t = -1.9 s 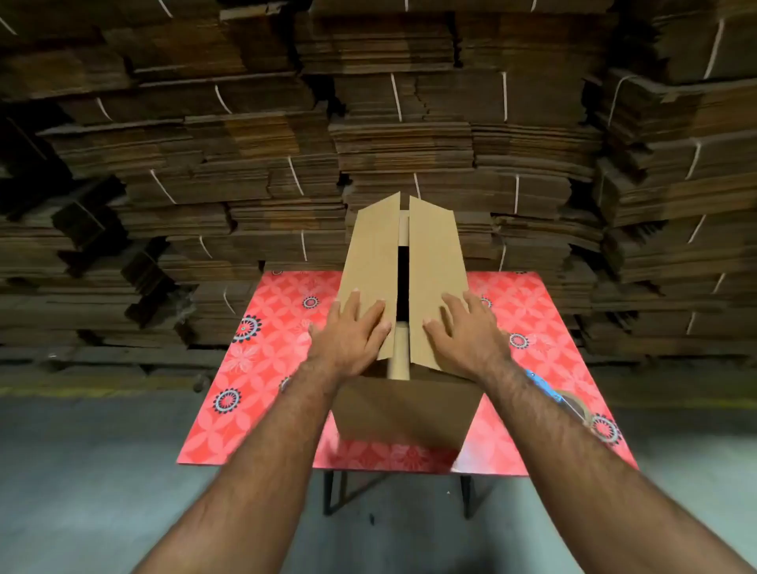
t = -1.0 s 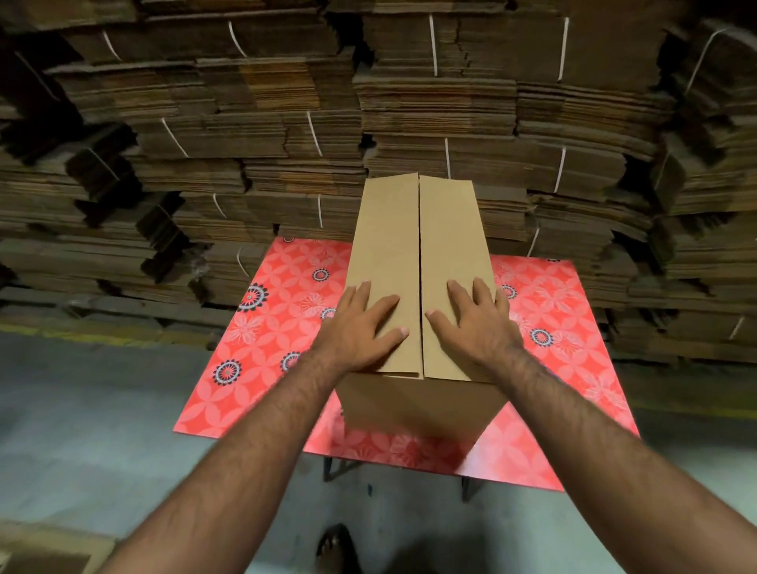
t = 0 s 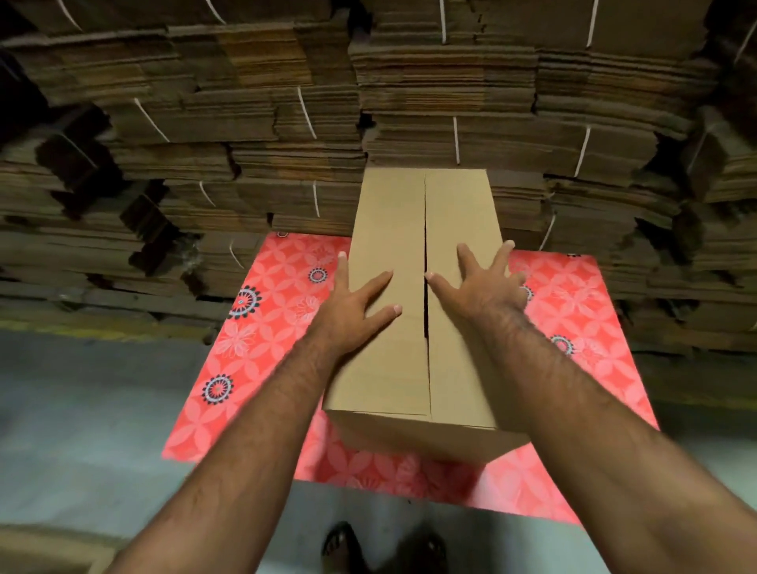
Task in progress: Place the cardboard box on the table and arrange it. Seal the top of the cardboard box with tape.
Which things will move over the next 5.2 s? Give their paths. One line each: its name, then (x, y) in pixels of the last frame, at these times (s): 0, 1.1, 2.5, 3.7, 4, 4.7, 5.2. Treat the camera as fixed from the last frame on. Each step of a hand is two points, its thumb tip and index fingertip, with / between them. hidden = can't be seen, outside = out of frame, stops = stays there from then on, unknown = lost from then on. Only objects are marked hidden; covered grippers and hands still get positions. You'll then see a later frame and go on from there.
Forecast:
brown cardboard box: (426, 320) (392, 301) (407, 305) (406, 310) (393, 313) (410, 321) (410, 321)
blue tape dispenser with tape roll: (593, 443) (593, 443) (593, 443) (593, 443) (593, 443) (609, 440) (620, 417)
left hand: (398, 310)/(388, 274) (391, 315)/(359, 307) (302, 271)/(312, 247) (305, 263)/(274, 248) (375, 265)/(372, 248) (607, 486)/(596, 482) (624, 455)/(607, 444)
right hand: (432, 275)/(466, 247) (441, 276)/(459, 222) (314, 275)/(335, 249) (527, 277)/(564, 261) (539, 275)/(573, 268) (594, 457)/(602, 449) (606, 440)/(621, 401)

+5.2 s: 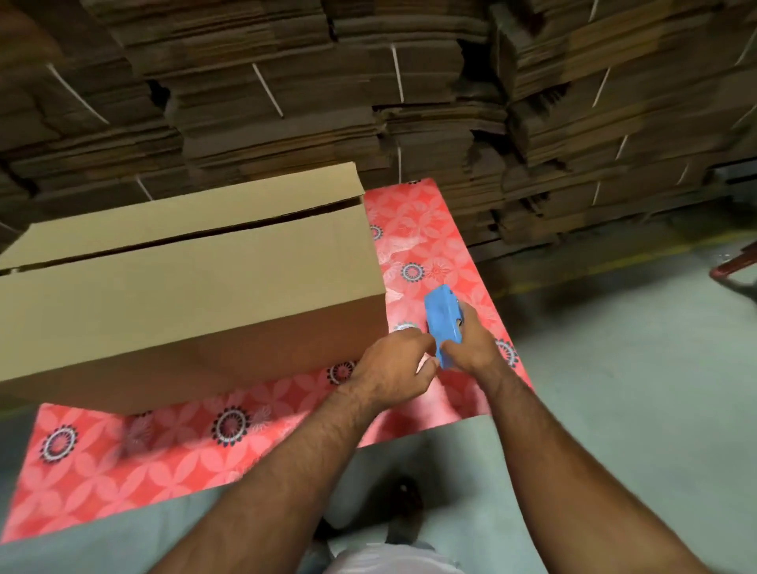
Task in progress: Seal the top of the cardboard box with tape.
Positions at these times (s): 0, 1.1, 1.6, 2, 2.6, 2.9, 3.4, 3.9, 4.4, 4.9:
blue tape dispenser with tape roll: (447, 322) (99, 168) outside outside (29, 238) (33, 236) (3, 242) (9, 252) (31, 261) (31, 263)
left hand: (434, 357)/(430, 352) (49, 114)/(107, 125) outside/(1, 196) outside outside outside outside outside outside (32, 295)/(38, 306)
right hand: (442, 346)/(454, 306) (145, 200)/(142, 135) (32, 259)/(11, 196) (25, 284)/outside (35, 267)/(47, 200) (52, 260)/(42, 202) (6, 258)/(6, 218) (11, 271)/(25, 237) (41, 275)/(32, 242) (43, 279)/(43, 246)

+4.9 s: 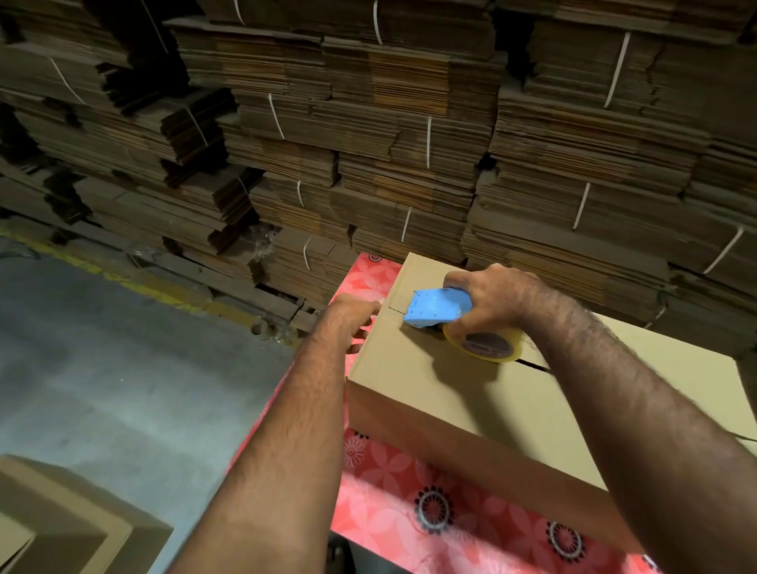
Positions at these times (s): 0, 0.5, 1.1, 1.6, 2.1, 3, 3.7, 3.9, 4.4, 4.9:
brown cardboard box: (535, 396) (546, 397) (547, 405) (551, 409) (547, 408) (533, 411) (525, 412) (527, 416) (523, 410) (524, 404)
blue tape dispenser with tape roll: (462, 320) (467, 326) (493, 336) (494, 338) (498, 345) (551, 374) (559, 379) (561, 380) (571, 378) (665, 418)
left hand: (382, 307)/(373, 315) (401, 296)/(386, 296) (403, 295)/(379, 295) (443, 355)/(414, 301) (477, 391)/(427, 312) (449, 376)/(403, 298) (501, 400)/(468, 334) (466, 373)/(407, 309) (528, 471)/(488, 343) (523, 462)/(486, 340)
right hand: (447, 329)/(444, 293) (438, 338)/(440, 290) (471, 346)/(459, 288) (464, 350)/(457, 292) (458, 351)/(455, 303) (516, 382)/(503, 326) (526, 388)/(512, 333) (527, 389)/(514, 332) (542, 388)/(522, 332) (638, 427)/(608, 357)

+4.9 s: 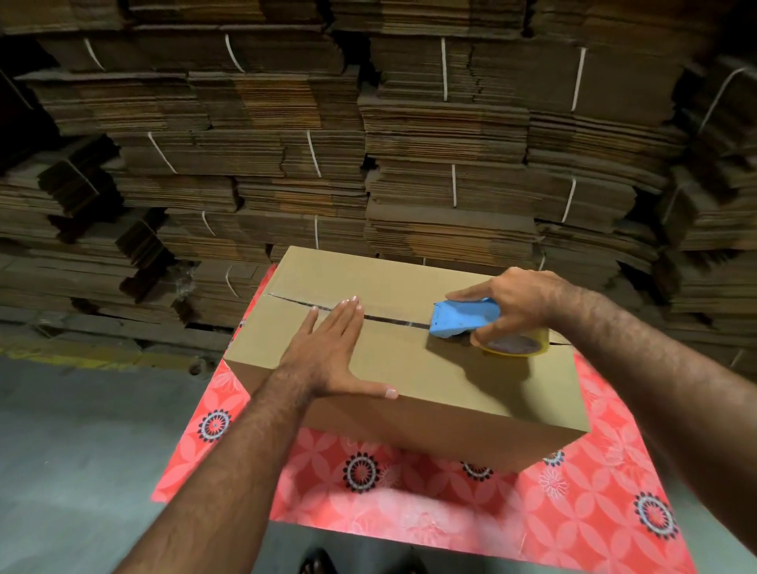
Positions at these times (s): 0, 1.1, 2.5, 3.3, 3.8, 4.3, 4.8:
brown cardboard box: (408, 353) (397, 339) (362, 332) (360, 324) (361, 323) (364, 323) (369, 325)
blue tape dispenser with tape roll: (487, 325) (474, 313) (460, 314) (552, 337) (552, 337) (564, 350) (564, 344)
left hand: (391, 392)/(358, 304) (443, 393)/(400, 302) (389, 309)/(361, 279) (404, 318)/(368, 278) (518, 394)/(466, 308) (514, 390)/(478, 311) (426, 341)/(411, 300)
right hand: (468, 337)/(445, 291) (453, 321)/(434, 287) (442, 321)/(432, 296) (535, 345)/(508, 300) (537, 345)/(512, 300) (551, 358)/(528, 314) (540, 351)/(518, 311)

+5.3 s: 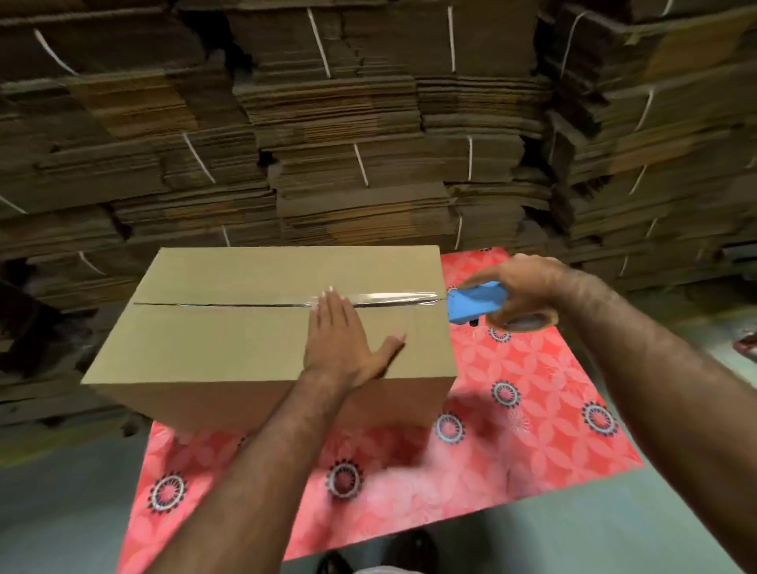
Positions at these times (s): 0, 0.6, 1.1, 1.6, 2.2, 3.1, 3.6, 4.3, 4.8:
brown cardboard box: (287, 334) (293, 335) (306, 325) (294, 334) (276, 334) (324, 331) (313, 335) (308, 341) (295, 341)
blue tape dispenser with tape roll: (499, 307) (494, 315) (515, 316) (460, 254) (421, 268) (537, 399) (543, 401) stops
left hand: (399, 333)/(338, 299) (483, 350)/(447, 296) (454, 342)/(439, 290) (455, 352)/(434, 311) (403, 333)/(379, 293) (461, 346)/(397, 297) (432, 325)/(414, 284) (258, 338)/(248, 303) (255, 341)/(245, 308)
right hand: (492, 320)/(461, 282) (490, 330)/(467, 289) (514, 330)/(500, 291) (449, 252)/(450, 217) (410, 293)/(406, 256) (522, 423)/(532, 377) (475, 304)/(481, 279) (297, 317)/(320, 285) (328, 331)/(342, 302)

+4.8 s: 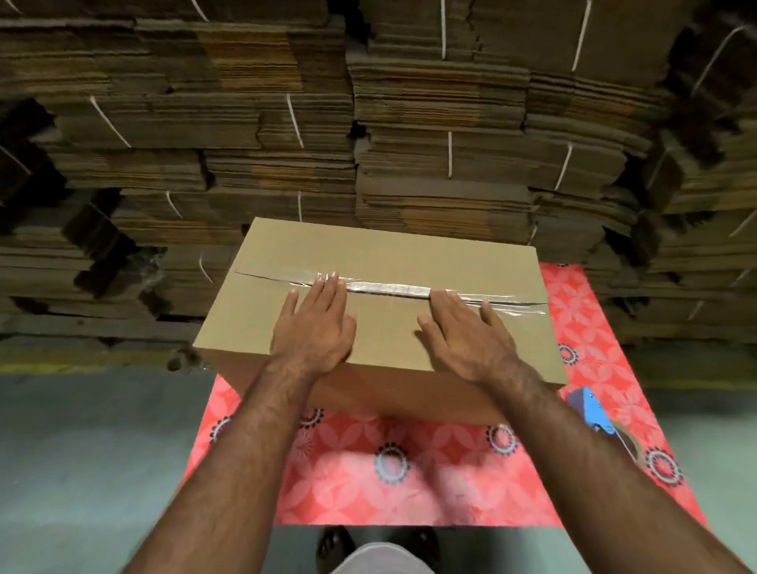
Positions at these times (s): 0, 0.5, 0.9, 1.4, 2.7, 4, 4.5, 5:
brown cardboard box: (384, 320) (374, 319) (379, 320) (408, 325) (401, 320) (408, 325) (418, 316) (413, 305)
left hand: (348, 311)/(340, 278) (352, 312)/(343, 278) (355, 309)/(345, 275) (327, 315)/(330, 280) (258, 291)/(248, 272) (274, 302)/(237, 300) (311, 321)/(252, 309) (416, 253)/(382, 223)
right hand: (424, 318)/(434, 291) (465, 324)/(479, 296) (562, 316)/(586, 318) (395, 317)/(402, 285) (461, 316)/(465, 287) (490, 329)/(512, 291) (475, 300)/(492, 263) (464, 342)/(485, 318)

